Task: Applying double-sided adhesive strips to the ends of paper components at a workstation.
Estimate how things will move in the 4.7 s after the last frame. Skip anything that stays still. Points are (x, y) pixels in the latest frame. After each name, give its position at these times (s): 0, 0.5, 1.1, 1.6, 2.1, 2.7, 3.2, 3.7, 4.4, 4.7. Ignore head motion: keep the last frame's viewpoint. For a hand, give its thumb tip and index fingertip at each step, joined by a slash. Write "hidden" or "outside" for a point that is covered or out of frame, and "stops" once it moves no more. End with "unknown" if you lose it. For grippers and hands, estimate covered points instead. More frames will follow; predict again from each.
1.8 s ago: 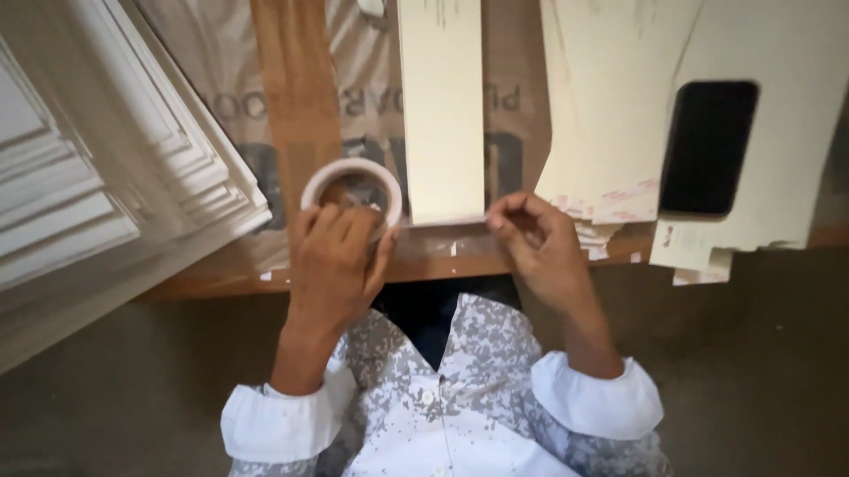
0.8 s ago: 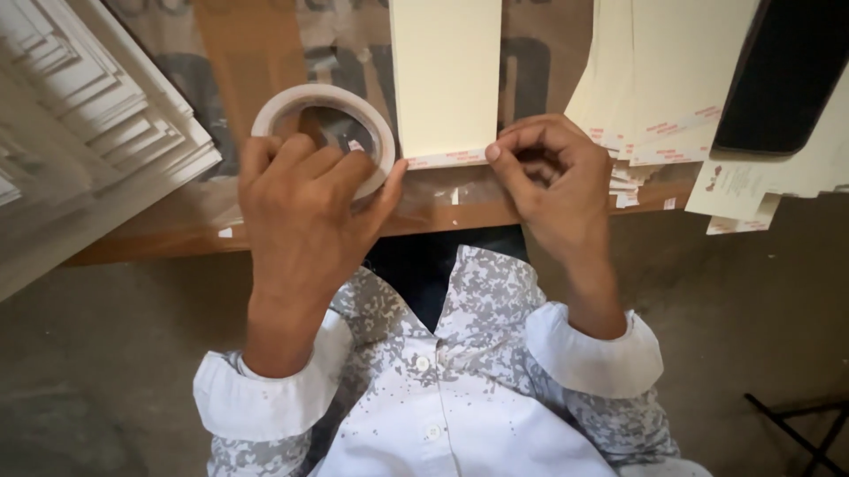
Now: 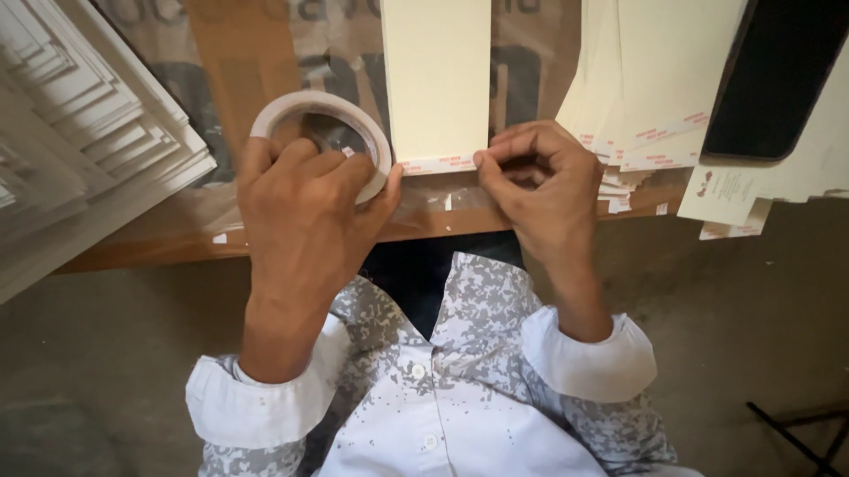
roll of double-sided tape: (320, 152) (323, 155) (331, 160) (332, 159) (339, 179) (166, 251) (264, 265) (286, 208) (369, 208) (388, 192)
long cream paper strip: (438, 77) (438, 77) (438, 77) (438, 77) (438, 77) (438, 77) outside outside outside outside
left hand: (396, 169)/(359, 189) (398, 172)/(364, 187) (404, 178)/(377, 192) (399, 174)/(372, 190) (405, 204)/(383, 227) (275, 253)/(240, 284) (335, 279)/(311, 292) (340, 221)/(319, 219) (407, 223)/(390, 205) (426, 233)/(418, 204)
right hand: (483, 154)/(490, 153) (526, 178)/(531, 162) (458, 212)/(453, 162) (455, 211)/(422, 160) (438, 224)/(425, 168) (460, 213)/(441, 164) (472, 207)/(444, 159) (577, 150)/(566, 119) (567, 189)/(553, 165) (447, 219)/(453, 176)

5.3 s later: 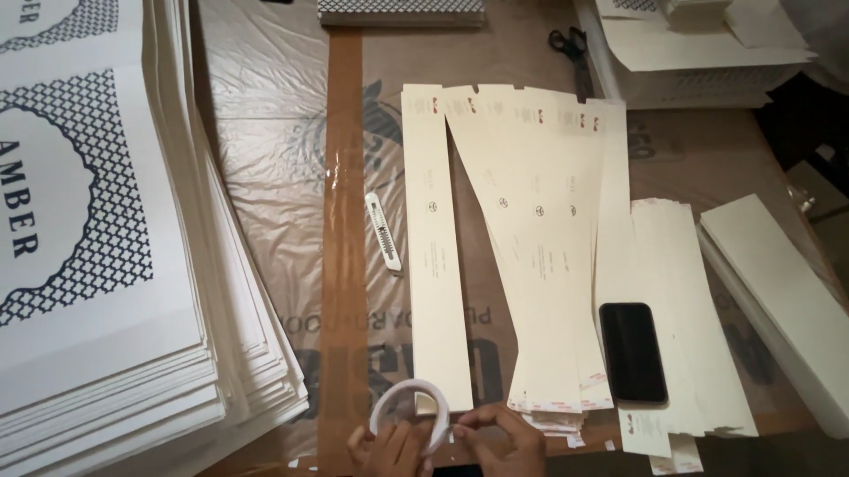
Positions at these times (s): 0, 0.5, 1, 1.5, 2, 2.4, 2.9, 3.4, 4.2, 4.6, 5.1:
roll of double-sided tape: (409, 416) (379, 415) (379, 400) (364, 392) (369, 379) (368, 377) (369, 378) (374, 380) (383, 383) (384, 380) (379, 390)
left hand: (426, 452)/(423, 421) (407, 440)/(387, 428) (399, 428)/(394, 411) (408, 392)/(391, 391) (406, 389)/(394, 390) (409, 386)/(394, 399) (409, 388)/(397, 398) (415, 388)/(401, 398) (421, 388)/(409, 400) (418, 400)/(411, 390) (412, 407)/(407, 394)
right hand: (458, 433)/(464, 421) (463, 428)/(466, 427) (493, 423)/(489, 400) (467, 387)/(479, 362) (466, 380)/(484, 357) (462, 377)/(480, 351) (464, 379)/(480, 357) (479, 386)/(483, 373) (454, 426)/(438, 387) (464, 434)/(433, 383) (450, 426)/(434, 385)

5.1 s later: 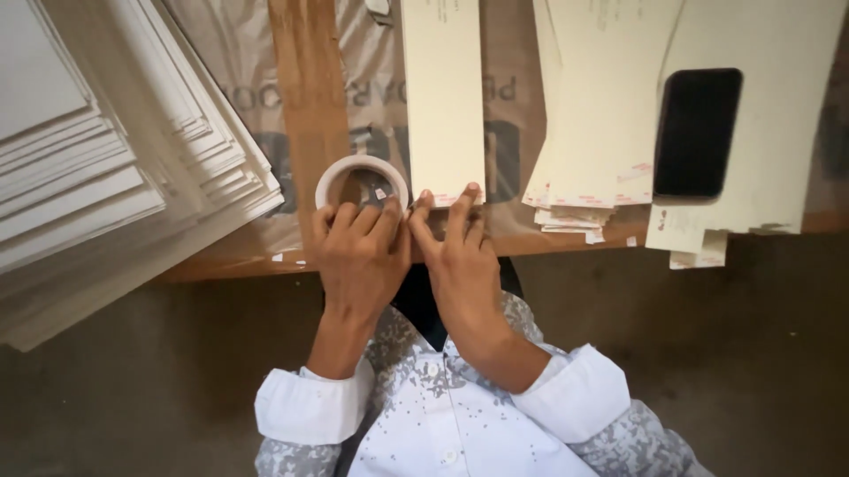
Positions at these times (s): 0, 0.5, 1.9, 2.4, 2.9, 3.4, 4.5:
roll of double-sided tape: (361, 197) (330, 243) (407, 236) (405, 206) (356, 219) (322, 195) (326, 196)
left hand: (403, 217)/(396, 202) (379, 247)/(371, 247) (404, 268)/(408, 233) (419, 265)/(437, 217) (389, 240)/(375, 231) (381, 201)/(357, 197) (381, 205)/(359, 208)
right hand: (448, 238)/(430, 193) (446, 243)/(426, 197) (516, 255)/(534, 217) (452, 245)/(467, 217) (493, 229)/(501, 235) (472, 193)/(480, 197) (468, 195)/(494, 212)

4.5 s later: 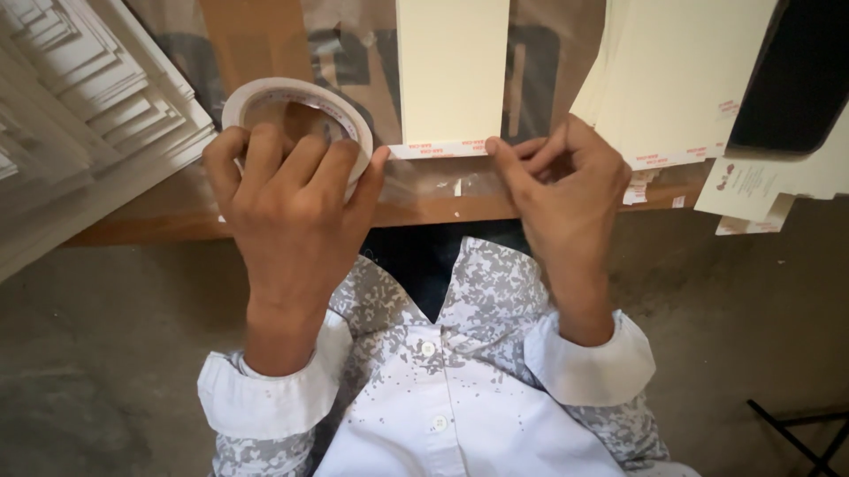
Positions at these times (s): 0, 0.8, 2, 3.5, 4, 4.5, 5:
roll of double-sided tape: (297, 140) (301, 143) (290, 219) (366, 225) (393, 186) (391, 195) (402, 194)
long cream paper strip: (452, 73) (452, 73) (452, 73) outside outside stops
left hand: (375, 155)/(345, 160) (375, 155)/(347, 160) (370, 218)/(350, 221) (416, 222)/(392, 208) (415, 198)/(406, 189) (422, 193)/(404, 196) (414, 209)/(398, 194)
right hand: (495, 141)/(529, 168) (474, 178)/(477, 143) (450, 185)/(421, 127) (678, 149)/(659, 97) (451, 216)/(462, 151) (456, 208)/(459, 189) (492, 194)/(495, 181)

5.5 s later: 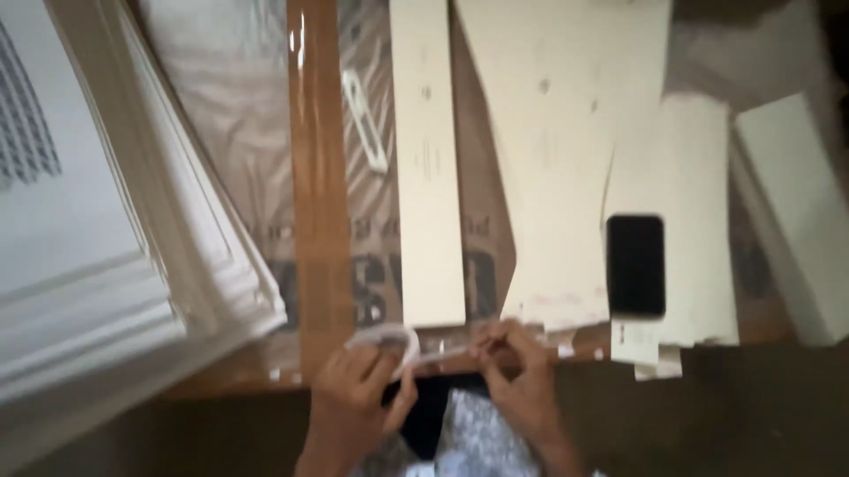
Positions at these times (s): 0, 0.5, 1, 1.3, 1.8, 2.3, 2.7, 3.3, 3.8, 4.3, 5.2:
roll of double-sided tape: (381, 354) (354, 318) (354, 299) (355, 298) (356, 295) (356, 292) (356, 293) (361, 309) (362, 345) (297, 415) (330, 345)
long cream paper strip: (428, 152) (428, 152) (428, 152) (428, 152) (428, 152) (428, 152) (428, 152) (428, 152) (428, 152) (428, 152) (477, 148)
left hand: (409, 368)/(402, 345) (402, 330)/(382, 334) (398, 317)/(384, 310) (399, 316)/(386, 311) (401, 314)/(387, 311) (400, 311)/(386, 317) (399, 311)/(385, 319) (405, 328)/(390, 336) (408, 351)/(399, 361) (365, 405)/(337, 405) (365, 353)/(352, 342)
right hand: (474, 344)/(479, 341) (463, 334)/(469, 324) (467, 304)/(470, 303) (463, 306)/(469, 304) (459, 303)/(467, 299) (459, 323)/(450, 309) (453, 339)/(431, 307) (439, 356)/(415, 311) (434, 361)/(413, 317) (437, 370)/(424, 321) (540, 301)/(526, 272)

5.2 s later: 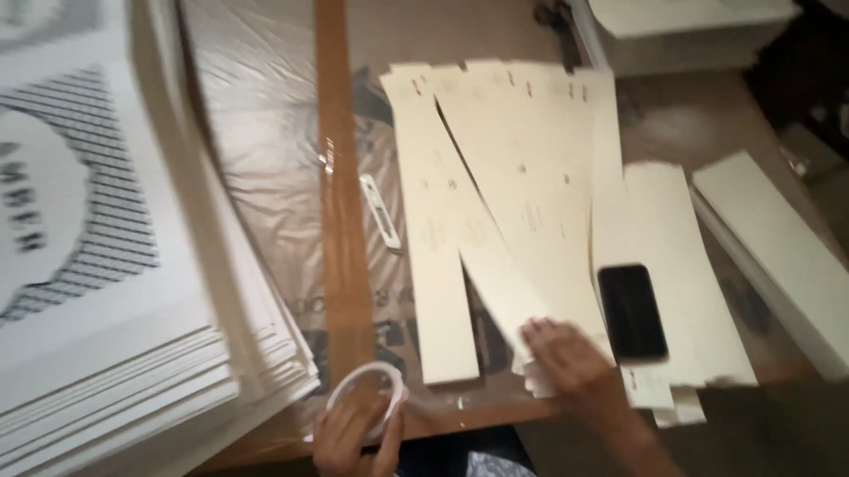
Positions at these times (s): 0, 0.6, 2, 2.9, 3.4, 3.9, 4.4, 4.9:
roll of double-sided tape: (365, 400) (394, 370) (394, 372) (379, 361) (380, 355) (377, 357) (376, 358) (384, 365)
long cream paper strip: (474, 228) (533, 205) (537, 287) stops
left hand: (395, 406)/(384, 395) (423, 379)/(411, 367) (425, 390)/(405, 379) (422, 361)/(406, 367) (420, 363)/(405, 355) (394, 413)/(424, 376) (406, 399)/(404, 370) (410, 390)/(410, 386)
right hand: (547, 354)/(529, 327) (579, 366)/(573, 324) (468, 395)/(473, 396) (478, 354)/(483, 355) (480, 352)/(485, 351) (470, 381)/(479, 377) (460, 389)/(485, 352) (464, 380)/(483, 367)

